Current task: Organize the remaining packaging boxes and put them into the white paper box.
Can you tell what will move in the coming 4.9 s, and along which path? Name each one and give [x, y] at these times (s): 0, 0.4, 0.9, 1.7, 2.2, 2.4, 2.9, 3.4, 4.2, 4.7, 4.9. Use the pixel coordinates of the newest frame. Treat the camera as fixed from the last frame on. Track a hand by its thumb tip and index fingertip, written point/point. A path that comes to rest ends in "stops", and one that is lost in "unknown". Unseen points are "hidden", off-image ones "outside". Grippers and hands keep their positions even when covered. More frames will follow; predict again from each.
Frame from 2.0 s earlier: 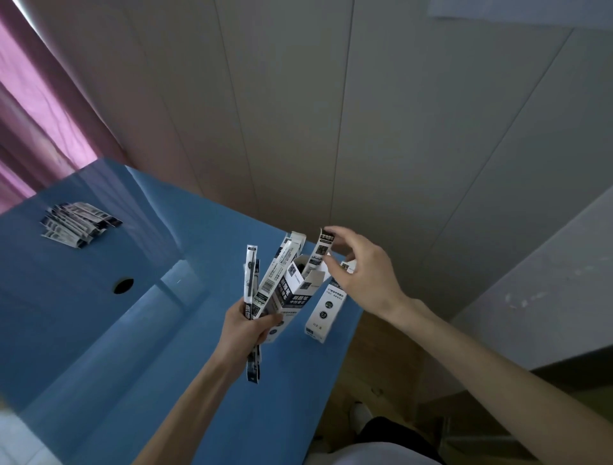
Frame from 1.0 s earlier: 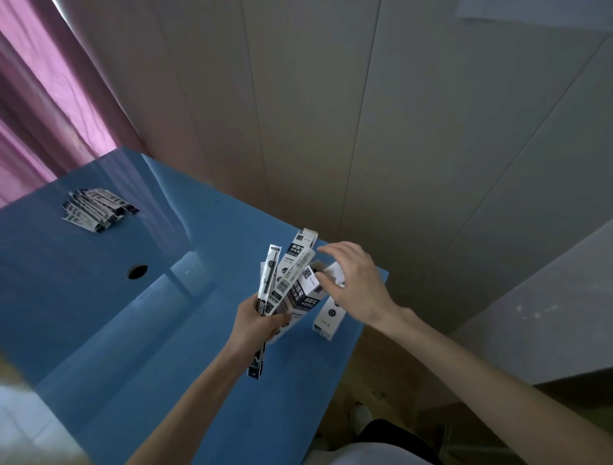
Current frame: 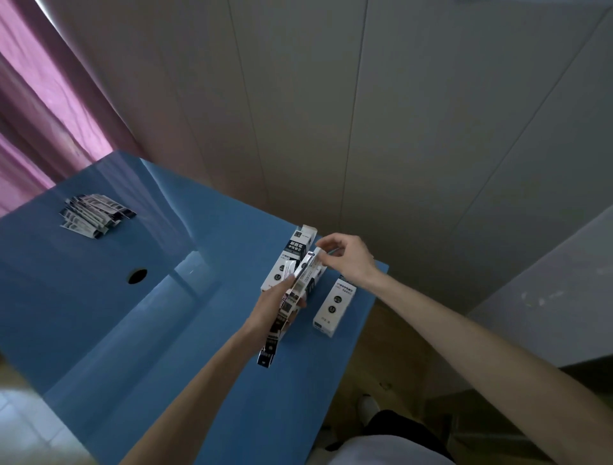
white paper box with black label: [303, 293] [294, 307] [295, 304] [295, 304] [295, 304] [295, 304] [295, 304] [295, 304] [295, 304] [301, 292] [303, 291]
bunch of slim black-and-white refill packets: [296, 292] [293, 292] [294, 292] [292, 301] [290, 305] [295, 306] [305, 288] [316, 283] [343, 228] [365, 231] [373, 232]
bunch of slim black-and-white refill packets: [279, 316] [272, 318] [270, 320] [270, 324] [265, 325] [267, 326] [261, 309] [278, 297] [280, 252] [297, 270] [300, 268]
left hand: [295, 277]/[306, 297] [292, 292]/[292, 304] [293, 290]/[296, 299] [294, 292]/[298, 296] [298, 291]/[301, 299] [295, 291]/[303, 301] [289, 290]/[290, 294] [305, 287]/[302, 284] [299, 259]/[281, 269] [309, 286]/[300, 259] [312, 289]/[301, 265]
right hand: [318, 256]/[316, 247] [314, 270]/[308, 250] [308, 288]/[307, 254] [313, 286]/[309, 254] [310, 293]/[305, 270] [313, 295]/[314, 280] [326, 282]/[322, 274] [323, 289]/[317, 274] [339, 240]/[340, 244] [352, 236]/[354, 238] [362, 235]/[366, 232]

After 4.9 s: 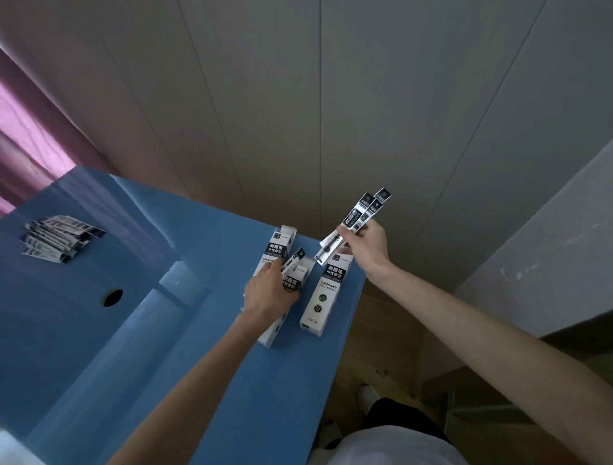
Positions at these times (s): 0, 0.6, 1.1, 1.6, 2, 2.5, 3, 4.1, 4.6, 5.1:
white paper box with black label: [285, 295] [293, 280] [295, 280] [297, 287] [296, 287] [295, 289] stops
bunch of slim black-and-white refill packets: [351, 226] [348, 197] [331, 210] [327, 219] [321, 224] [307, 235] [298, 254] hidden hidden hidden
bunch of slim black-and-white refill packets: [282, 270] [272, 270] [274, 273] [278, 276] [272, 276] [274, 276] [270, 278] [269, 288] [262, 274] [271, 262]
left hand: [296, 290]/[283, 267] [293, 294]/[284, 270] [301, 293]/[283, 269] [308, 294]/[289, 272] [305, 294]/[285, 274] [307, 296]/[288, 275] [303, 295]/[284, 277] [296, 277]/[284, 267] [257, 255]/[267, 248] [270, 252]/[278, 241]
right hand: [340, 230]/[345, 227] [335, 206]/[336, 207] [316, 222]/[316, 220] [314, 231]/[319, 236] [305, 238]/[319, 247] [293, 247]/[299, 241] [301, 257]/[297, 252] [305, 253]/[302, 247] [294, 272]/[295, 277] [304, 285]/[302, 280]

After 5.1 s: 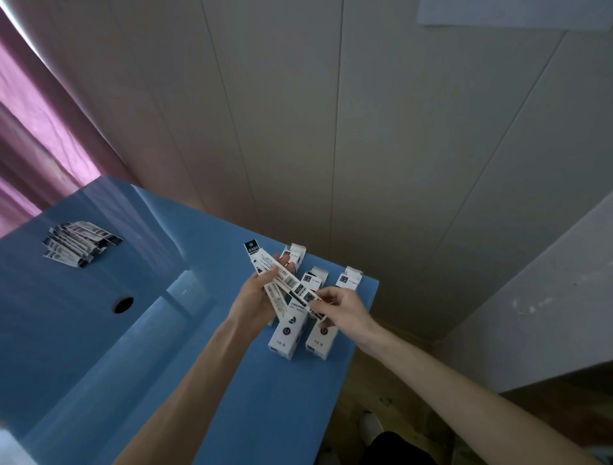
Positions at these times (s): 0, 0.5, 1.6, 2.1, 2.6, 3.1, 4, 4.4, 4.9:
white paper box with black label: [330, 319] [330, 319] [330, 319] [340, 308] [350, 301] [353, 303] [343, 302] [341, 313] [334, 309]
bunch of slim black-and-white refill packets: [280, 281] [284, 304] [344, 311] [416, 273] [407, 247] [416, 233] [368, 261] hidden hidden
left hand: [279, 270]/[287, 260] [288, 280]/[306, 299] [354, 311]/[357, 310] [352, 316]/[340, 280] [356, 315]/[342, 271] [354, 325]/[341, 275] [349, 323]/[334, 283] [347, 333]/[337, 300] [343, 318]/[331, 294]
right hand: [310, 306]/[308, 301] [337, 269]/[325, 269] [362, 288]/[356, 288] [430, 266]/[430, 270] [425, 235]/[421, 235] [433, 215]/[424, 220] [371, 263]/[368, 251] [364, 276]/[357, 274] [361, 274]/[357, 268]

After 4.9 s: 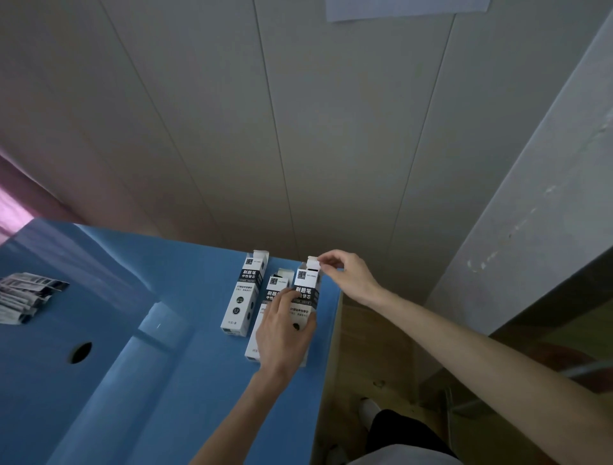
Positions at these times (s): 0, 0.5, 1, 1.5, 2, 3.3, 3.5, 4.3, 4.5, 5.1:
white paper box with black label: [266, 312] [271, 312] [270, 316] [273, 313] [278, 312] stops
white paper box with black label: [303, 305] [302, 319] stops
white paper box with black label: [245, 294] [244, 292] [255, 295] [257, 296] [256, 297] [259, 303] stops
left hand: [312, 311]/[297, 291] [280, 326]/[263, 306] [265, 339]/[259, 316] [271, 334]/[263, 314] [275, 341]/[261, 312] outside outside outside outside outside
right hand: [322, 266]/[318, 261] [316, 314]/[321, 291] [290, 345]/[303, 304] [291, 342]/[302, 301] [298, 350]/[303, 305] outside/[23, 389] outside/[10, 383] [5, 324]/[12, 300] [19, 323]/[19, 306] outside/[11, 316]

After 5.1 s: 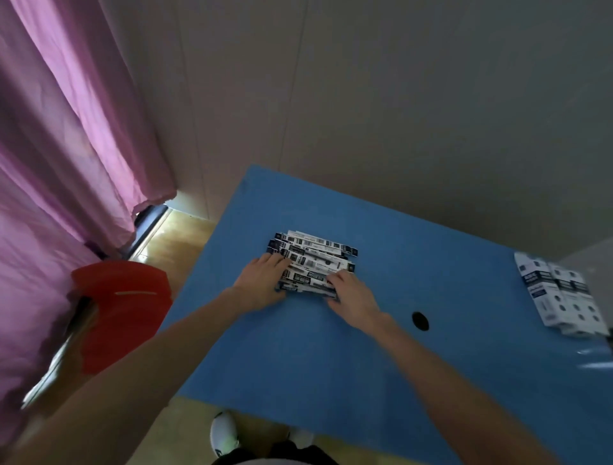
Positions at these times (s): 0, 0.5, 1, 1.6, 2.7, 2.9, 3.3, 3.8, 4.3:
bunch of slim black-and-white refill packets: [308, 285] [295, 289] [289, 292] [277, 306] [487, 413] [540, 437] [583, 439] outside outside
left hand: [287, 290]/[290, 257] [273, 290]/[277, 256] [254, 301]/[251, 278] [282, 292]/[291, 300] [519, 416]/[503, 410] [580, 442]/[562, 441] outside/[612, 452] outside outside
right hand: [327, 298]/[327, 280] [318, 310]/[326, 302] [312, 311]/[320, 310] [272, 333]/[281, 338] [527, 405]/[535, 405] [592, 435]/[591, 432] outside outside outside

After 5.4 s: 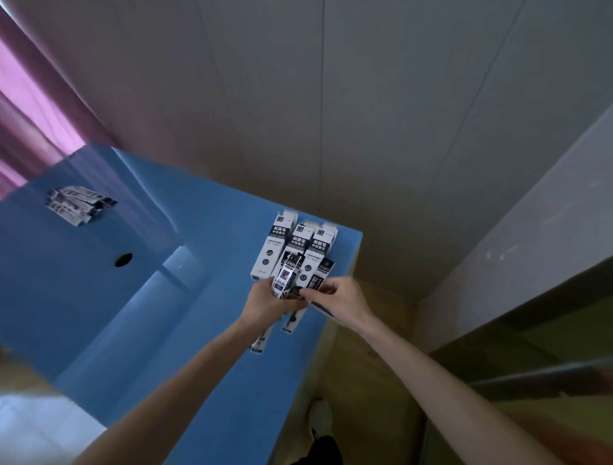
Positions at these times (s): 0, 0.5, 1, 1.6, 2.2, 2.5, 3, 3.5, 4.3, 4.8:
white paper box with black label: [314, 259] [314, 259] [315, 265] [327, 253] [319, 255] [313, 257] [314, 257] [311, 271] [306, 279] [306, 279]
bunch of slim black-and-white refill packets: [278, 295] [302, 241] [316, 248] [326, 247] [312, 259] [301, 259] [302, 259] [302, 255] [284, 281] [289, 284]
pair of slim black-and-white refill packets: [310, 293] [362, 236] [369, 207] [369, 197] [350, 191] [344, 196] [324, 221] hidden hidden hidden
left hand: [304, 306]/[297, 296] [318, 247]/[308, 251] [328, 251]/[313, 229] [333, 252]/[319, 228] [323, 267]/[305, 238] [316, 267]/[295, 242] [316, 271]/[296, 245] [318, 271]/[305, 248] [294, 270]/[306, 270] [307, 270]/[312, 271]
right hand: [299, 291]/[310, 302] [355, 232]/[358, 235] [370, 200]/[371, 201] [371, 193]/[371, 192] [344, 190]/[347, 187] [339, 194]/[346, 198] [328, 209]/[330, 199] [320, 229]/[318, 232] [319, 236]/[316, 236] [302, 247]/[302, 244]

